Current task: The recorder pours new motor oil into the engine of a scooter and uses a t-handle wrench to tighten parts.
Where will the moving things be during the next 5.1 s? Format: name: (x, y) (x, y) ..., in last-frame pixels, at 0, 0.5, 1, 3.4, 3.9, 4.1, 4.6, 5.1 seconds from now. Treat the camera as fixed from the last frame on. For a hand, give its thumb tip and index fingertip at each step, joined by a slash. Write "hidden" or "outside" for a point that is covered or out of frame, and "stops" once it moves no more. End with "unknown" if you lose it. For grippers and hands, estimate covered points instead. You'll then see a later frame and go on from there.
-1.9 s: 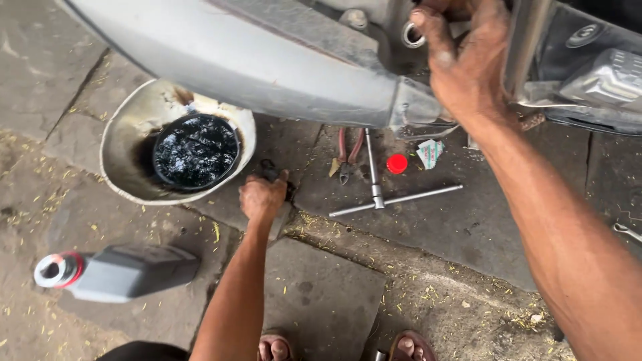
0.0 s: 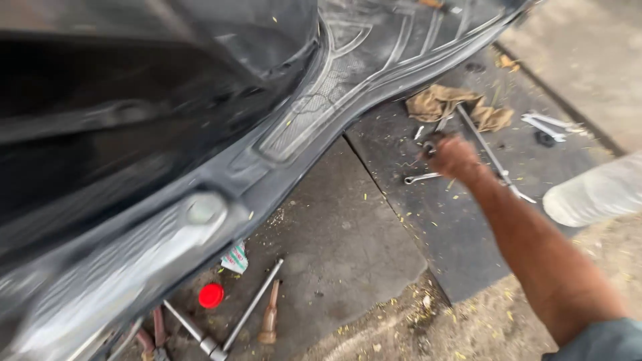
oil dipstick cap: hidden hidden (279, 306) (2, 327) hidden hidden hidden hidden
brown cloth rag: (451, 106) (467, 100) (510, 212) hidden hidden hidden outside outside
red bottle cap: (211, 296) (211, 296) (211, 296) (211, 296) (211, 296) (211, 296) (211, 296) (238, 292)
right hand: (417, 154)/(432, 139) (448, 107)/(463, 99) (523, 252)/(516, 241) unknown

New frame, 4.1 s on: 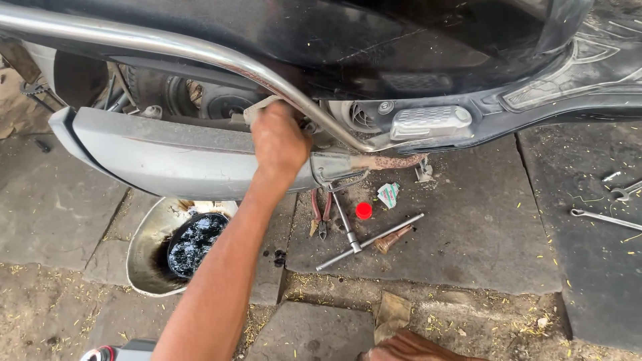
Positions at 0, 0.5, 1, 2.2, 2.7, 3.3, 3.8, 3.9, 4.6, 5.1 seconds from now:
brown cloth rag: hidden (399, 328) (422, 308) stops
red bottle cap: (364, 211) (364, 211) (366, 208) (343, 228) (146, 319) (139, 339) (151, 339) (153, 337) (137, 339) hidden
red-handled pliers: (322, 213) (322, 213) (322, 213) (322, 213) (322, 213) (322, 213) (360, 195) (366, 199) (387, 269) (295, 173)
left hand: (303, 133)/(291, 127) (308, 125)/(300, 116) (307, 131)/(306, 122) (309, 286)/(306, 237) (129, 330)/(100, 327) (132, 348)/(102, 331) (141, 343)/(114, 328) (144, 341)/(115, 330) (131, 340)/(74, 331) (259, 173)/(241, 132)

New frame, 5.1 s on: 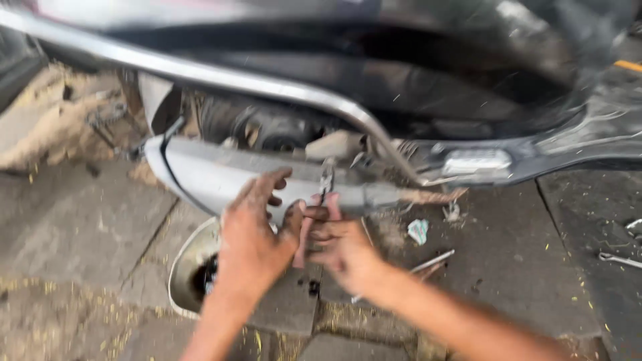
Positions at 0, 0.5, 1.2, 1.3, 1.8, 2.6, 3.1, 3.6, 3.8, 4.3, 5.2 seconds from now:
brown plastic funnel: (428, 272) (428, 272) (428, 272) (428, 272) (428, 272) (428, 272) (428, 272) (428, 272) (428, 272) (428, 272) (425, 258)
red-handled pliers: (321, 209) (326, 198) (317, 188) (314, 191) (311, 179) (316, 183) (322, 188) (355, 273) (453, 305) (600, 269) (600, 269)
left hand: (296, 213)/(284, 176) (275, 248)/(249, 218) (313, 233)/(261, 196) (336, 222)/(274, 177) (337, 180)/(310, 161) (320, 172)/(320, 166) (339, 189)/(336, 170) (259, 210)/(260, 189) (242, 227)/(239, 212) (282, 246)/(281, 237) (299, 269)/(294, 238)
right hand: (323, 229)/(316, 203) (326, 200)/(325, 181) (339, 176)/(326, 163) (341, 178)/(317, 165) (335, 180)/(312, 177) (332, 162)/(327, 186) (342, 156)/(329, 169) (371, 291)/(371, 291) (474, 316)/(470, 312) (571, 317)/(584, 313) (431, 275)/(423, 254)

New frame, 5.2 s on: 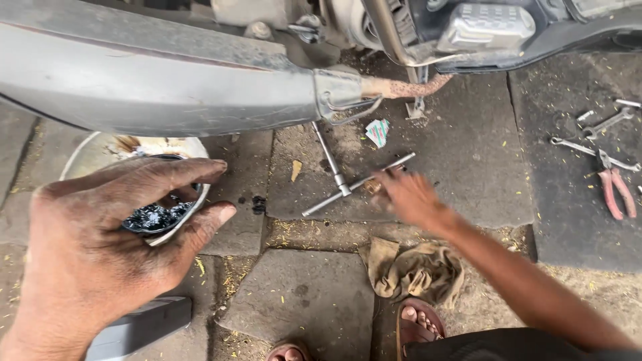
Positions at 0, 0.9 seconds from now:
brown plastic funnel: (376, 183) (352, 176)
steel T-handle wrench: (340, 182) (317, 159)
left hand: (224, 215)/(210, 168) (209, 234)/(201, 193)
right hand: (380, 200)/(373, 180) (342, 193)/(352, 187)

